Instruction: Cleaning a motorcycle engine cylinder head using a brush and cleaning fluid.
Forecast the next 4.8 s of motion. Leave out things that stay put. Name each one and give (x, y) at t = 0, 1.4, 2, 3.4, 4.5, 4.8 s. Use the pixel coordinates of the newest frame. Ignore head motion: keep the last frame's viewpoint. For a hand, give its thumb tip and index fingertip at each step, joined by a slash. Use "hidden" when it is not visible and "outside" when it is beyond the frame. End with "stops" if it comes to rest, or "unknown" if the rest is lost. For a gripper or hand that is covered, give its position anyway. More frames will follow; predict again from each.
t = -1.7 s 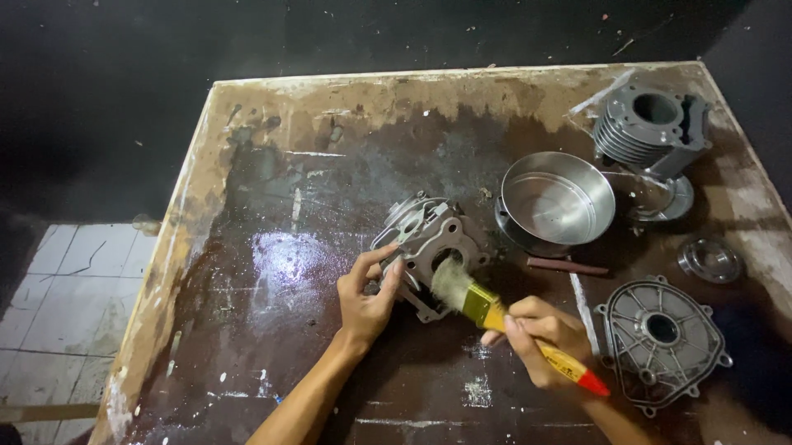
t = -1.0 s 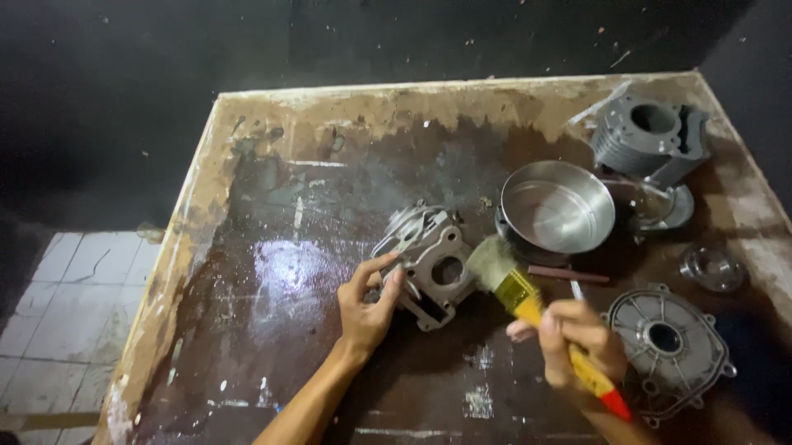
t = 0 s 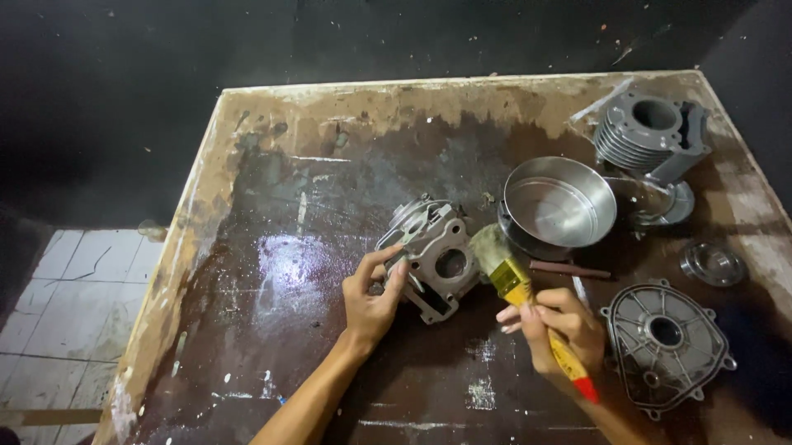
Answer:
right hand: (524, 311)/(542, 314) (524, 312)/(539, 312) (522, 312)/(539, 311) (531, 300)/(520, 305) (535, 303)/(526, 299) (539, 312)/(557, 303)

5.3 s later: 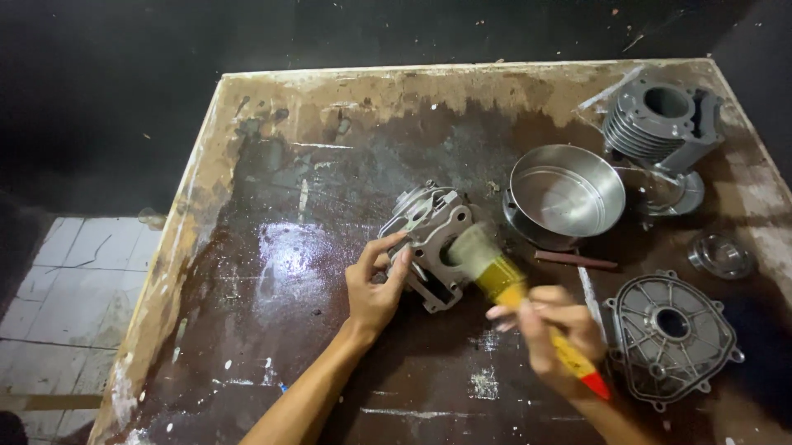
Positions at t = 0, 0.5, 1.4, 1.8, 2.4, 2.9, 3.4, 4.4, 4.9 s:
yellow paintbrush with red tip: (526, 309) (518, 305) (523, 239) (543, 246) (553, 281) (578, 264) (559, 291) (558, 287) (564, 280)
right hand: (527, 308)/(543, 301) (512, 303)/(520, 303) (522, 226)/(528, 238) (550, 233)/(551, 244) (545, 269)/(549, 278) (580, 253)/(582, 263) (555, 278)/(559, 286) (564, 279)/(571, 282) (564, 270)/(579, 278)

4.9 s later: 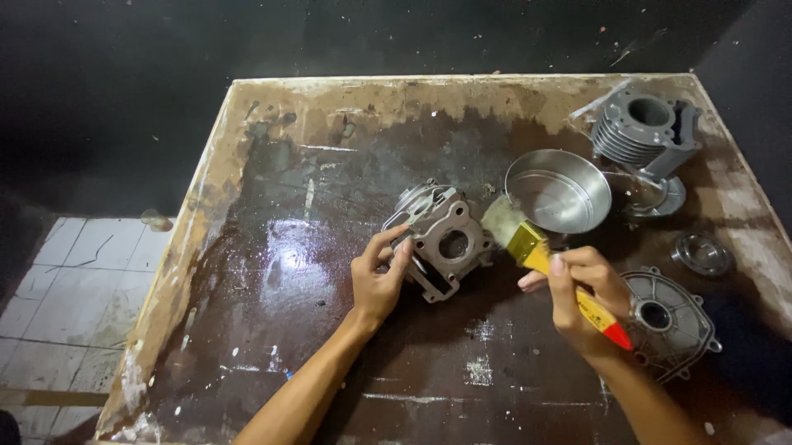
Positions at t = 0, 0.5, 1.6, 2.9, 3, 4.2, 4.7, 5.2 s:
yellow paintbrush with red tip: (553, 271) (543, 277) (534, 276) (534, 273) (524, 279) (518, 281) (520, 266) (524, 260)
right hand: (554, 262)/(567, 269) (546, 269)/(541, 282) (534, 273)/(549, 279) (539, 264)/(544, 267) (527, 270)/(536, 273) (514, 273)/(528, 281) (519, 269)/(532, 271) (524, 258)/(534, 259)

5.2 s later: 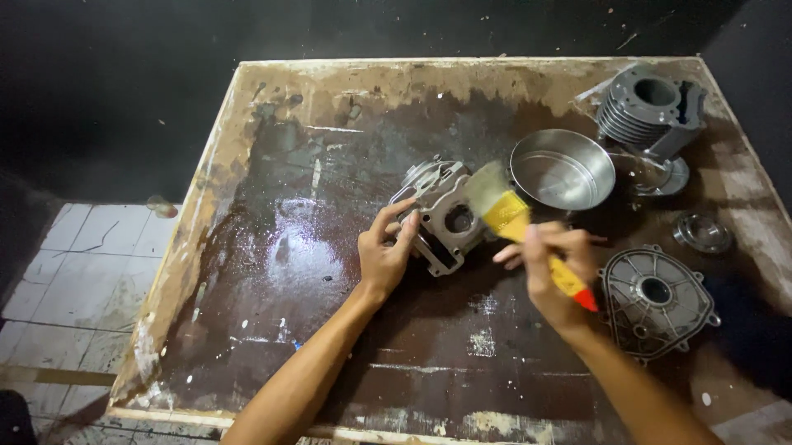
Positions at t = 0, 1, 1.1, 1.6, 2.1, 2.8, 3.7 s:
yellow paintbrush with red tip: (530, 237) (511, 255) (522, 241) (520, 197) (532, 200) (546, 265) (518, 280)
left hand: (414, 219)/(412, 200) (414, 217)/(412, 197) (413, 216)/(411, 197) (413, 214)/(412, 196) (419, 214)/(414, 200) (419, 209)/(411, 199) (462, 183)/(464, 153)
right hand: (529, 235)/(539, 236) (509, 253)/(516, 254) (523, 239)/(533, 240) (521, 188)/(531, 194) (531, 192)/(542, 202) (553, 256)/(549, 264) (475, 164)/(486, 139)

